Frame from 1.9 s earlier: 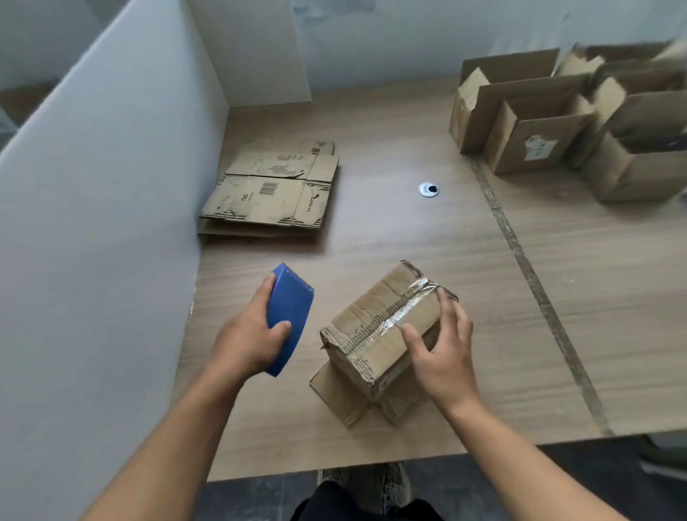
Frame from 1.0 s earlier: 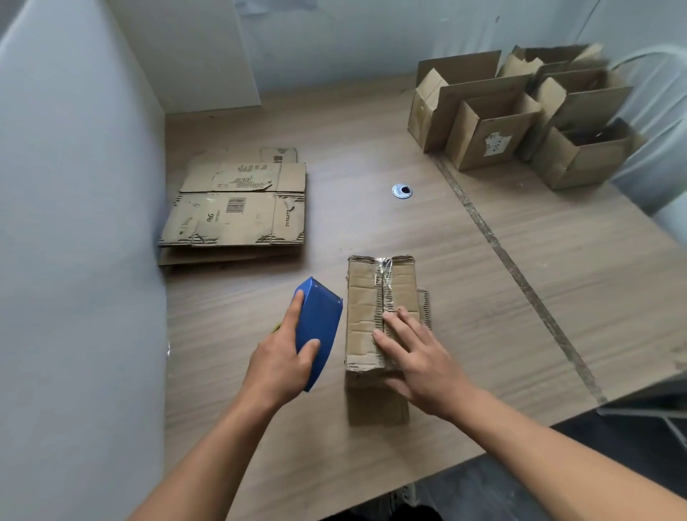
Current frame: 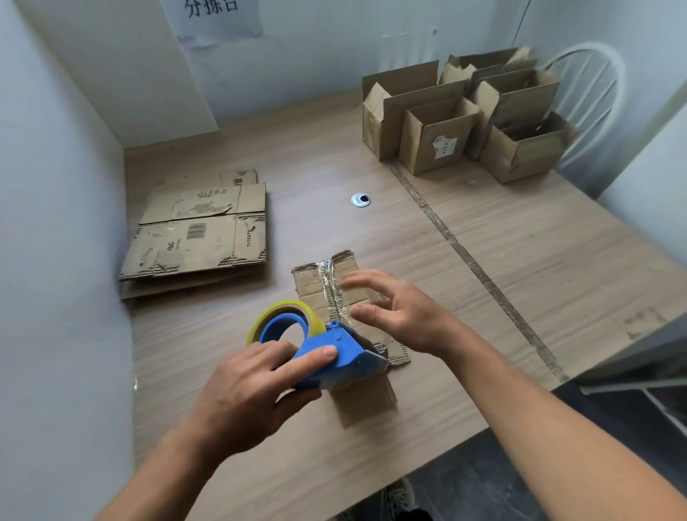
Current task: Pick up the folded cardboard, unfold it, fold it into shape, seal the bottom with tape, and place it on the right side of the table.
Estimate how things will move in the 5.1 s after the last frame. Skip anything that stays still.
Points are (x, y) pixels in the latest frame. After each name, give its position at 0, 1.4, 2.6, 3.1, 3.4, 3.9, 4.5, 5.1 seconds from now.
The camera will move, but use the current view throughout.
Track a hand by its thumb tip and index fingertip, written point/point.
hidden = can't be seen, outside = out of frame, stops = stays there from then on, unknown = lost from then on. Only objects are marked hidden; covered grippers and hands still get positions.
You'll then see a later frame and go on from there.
blue tape dispenser: (317, 350) (266, 402) (282, 397) (283, 397) (282, 397) (287, 397) (250, 417) (288, 402)
left hand: (319, 378)/(328, 335) (277, 387)/(294, 355) (298, 383)/(311, 358) (300, 382)/(311, 355) (296, 385)/(311, 355) (301, 381)/(312, 354) (262, 402)/(279, 373) (305, 380)/(311, 364)
right hand: (348, 309)/(337, 286) (417, 332)/(430, 346) (392, 353)/(386, 350) (385, 362)/(393, 364) (383, 352)/(381, 359) (384, 351)/(363, 319) (356, 357)/(336, 329) (346, 370)/(335, 340)

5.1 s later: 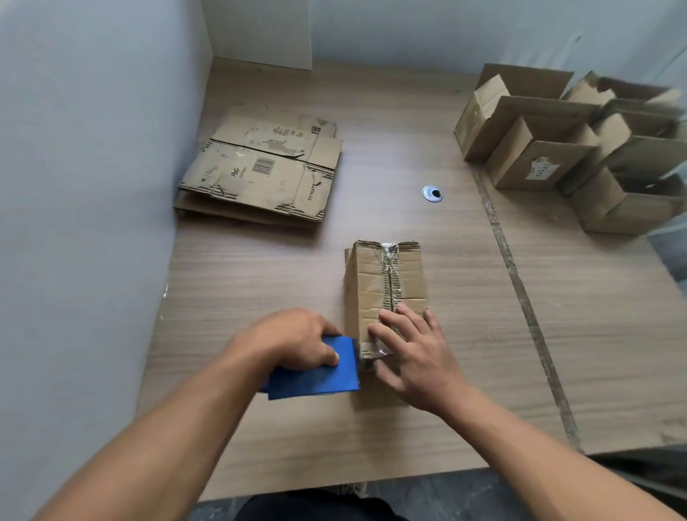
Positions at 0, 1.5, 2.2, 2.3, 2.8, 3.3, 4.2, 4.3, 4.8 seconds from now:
cardboard box with shipping label: (386, 307) (388, 309) (385, 310) (385, 309) (402, 328) (414, 320) (367, 298) (369, 297) (387, 294)
blue tape dispenser: (311, 371) (298, 331) (280, 323) (281, 320) (287, 309) (276, 314) (280, 323) (286, 322) (323, 327)
left hand: (336, 357)/(343, 343) (304, 308)/(298, 276) (283, 297)/(279, 265) (286, 293)/(281, 261) (291, 282)/(286, 248) (280, 289)/(275, 254) (285, 314)/(281, 262) (291, 313)/(287, 260) (315, 350)/(330, 287)
right hand: (376, 361)/(374, 328) (354, 372)/(360, 328) (354, 320)/(376, 278) (350, 312)/(386, 268) (416, 362)/(402, 311) (371, 374)/(366, 325) (395, 333)/(363, 295) (387, 332)/(370, 293) (386, 310)/(385, 275)

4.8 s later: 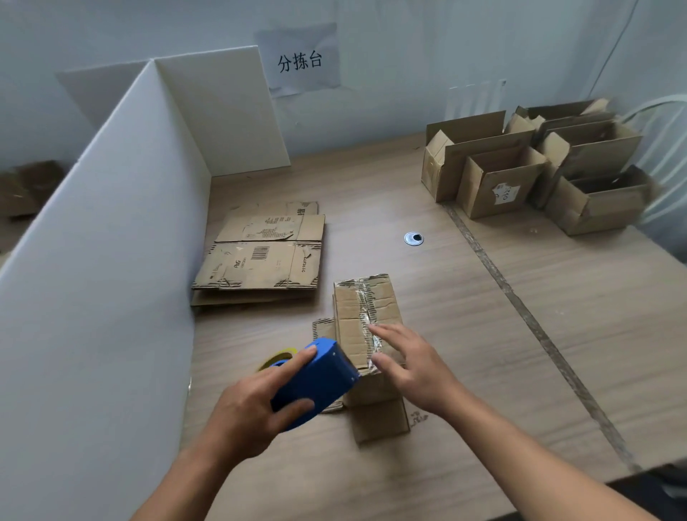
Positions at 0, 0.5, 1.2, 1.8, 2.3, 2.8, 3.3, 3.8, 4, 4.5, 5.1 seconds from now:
blue tape dispenser: (311, 381) (323, 377) (336, 378) (315, 406) (309, 385) (297, 374) (296, 384) stops
left hand: (310, 405)/(310, 345) (325, 405)/(335, 357) (337, 409)/(345, 361) (321, 405)/(342, 357) (327, 382)/(339, 358) (316, 369)/(330, 351) (315, 376)/(325, 361) (318, 375)/(328, 356) stops
right hand: (373, 355)/(369, 323) (366, 346)/(352, 348) (371, 337)/(370, 354) (434, 360)/(432, 376) (442, 355)/(440, 372) (428, 358)/(428, 379) (411, 364)/(410, 384) (410, 371)/(419, 379) (410, 377)/(407, 386) (408, 378)/(406, 377) (410, 373)/(405, 392)

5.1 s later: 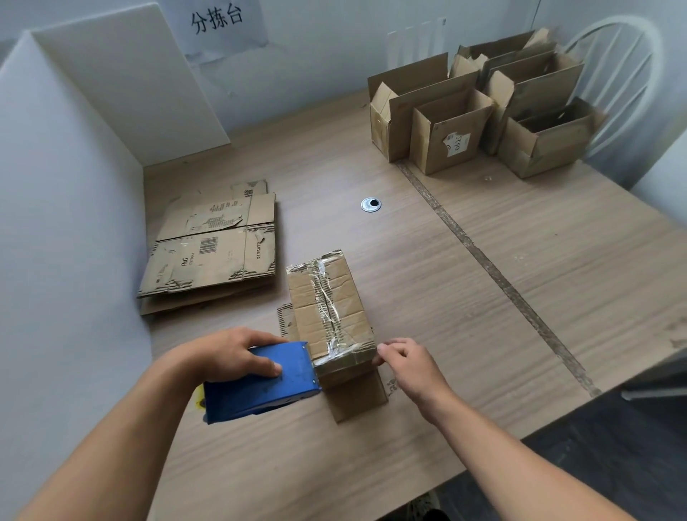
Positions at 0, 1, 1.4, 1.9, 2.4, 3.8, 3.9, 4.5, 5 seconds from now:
cardboard box with shipping label: (332, 322) (320, 317) (310, 320) (305, 319) (294, 326) (283, 330) (285, 328) (305, 309) (332, 311)
blue tape dispenser: (260, 382) (269, 388) (243, 415) (280, 395) (240, 390) (241, 409) stops
left hand: (281, 370)/(291, 348) (285, 376)/(297, 347) (253, 400)/(264, 367) (293, 371)/(292, 358) (287, 378)/(284, 357) (324, 369)/(313, 358) (324, 365)/(313, 355) (319, 353)/(309, 340) (307, 326)/(287, 315)
right hand: (378, 347)/(375, 367) (339, 353)/(323, 329) (335, 350)/(324, 330) (337, 362)/(322, 331) (328, 367)/(321, 335) (323, 357)/(313, 321) (325, 356)/(314, 322) (345, 327)/(364, 290) (367, 315)/(402, 281)

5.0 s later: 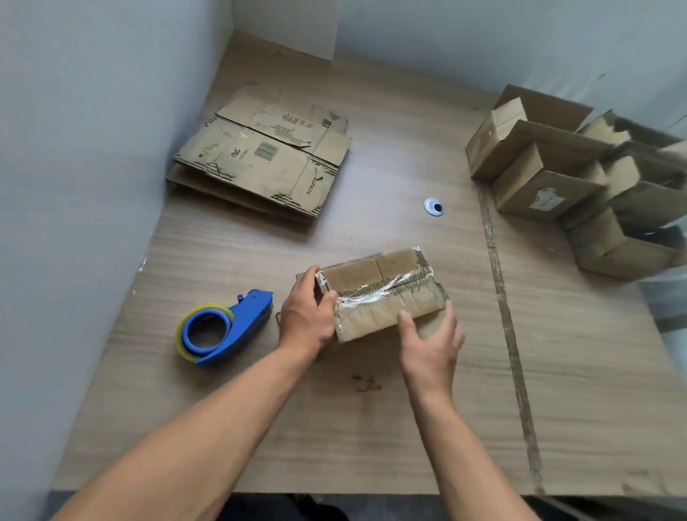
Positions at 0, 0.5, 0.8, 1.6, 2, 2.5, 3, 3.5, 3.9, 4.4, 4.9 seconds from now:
cardboard box with shipping label: (379, 295) (379, 316) (385, 318) (382, 321) (386, 321) (393, 317) (388, 322) (383, 317) (382, 324) (409, 322) (414, 325)
left hand: (332, 290)/(317, 267) (366, 303)/(331, 282) (346, 294)/(345, 288) (343, 275)/(325, 258) (340, 318)/(327, 306) (340, 327)/(323, 319) (348, 324)/(306, 304) (352, 300)/(333, 298) (325, 287)/(339, 301) (364, 288)/(359, 263) (361, 324)/(343, 270)
right hand: (398, 314)/(444, 302) (396, 303)/(436, 301) (432, 306)/(434, 307) (445, 289)/(440, 288) (439, 336)/(435, 334) (441, 344)/(434, 340) (426, 333)/(451, 326) (409, 314)/(427, 319) (452, 311)/(429, 317) (472, 316)/(444, 323) (479, 376)/(501, 318)

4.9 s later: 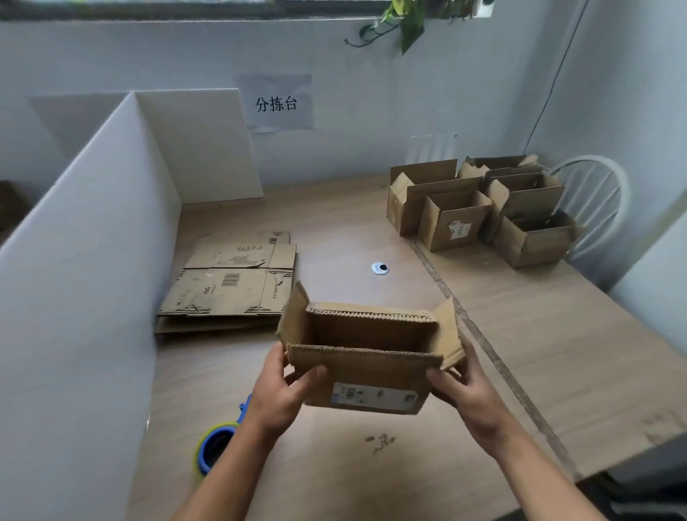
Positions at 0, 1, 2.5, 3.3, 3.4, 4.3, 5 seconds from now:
cardboard box with shipping label: (370, 357) (374, 366) outside (527, 227) (520, 219) (489, 224) (560, 231)
left hand: (328, 370)/(308, 340) (321, 392)/(302, 346) (653, 317)/(621, 276) (470, 254)/(460, 238) (457, 254)/(447, 240) (461, 268)/(450, 255) (459, 346)/(439, 329)
right hand: (423, 370)/(435, 326) (447, 310)/(439, 325) outside (536, 250)/(544, 240) (526, 244)/(535, 233) (496, 254)/(504, 250) (503, 315)/(489, 304)

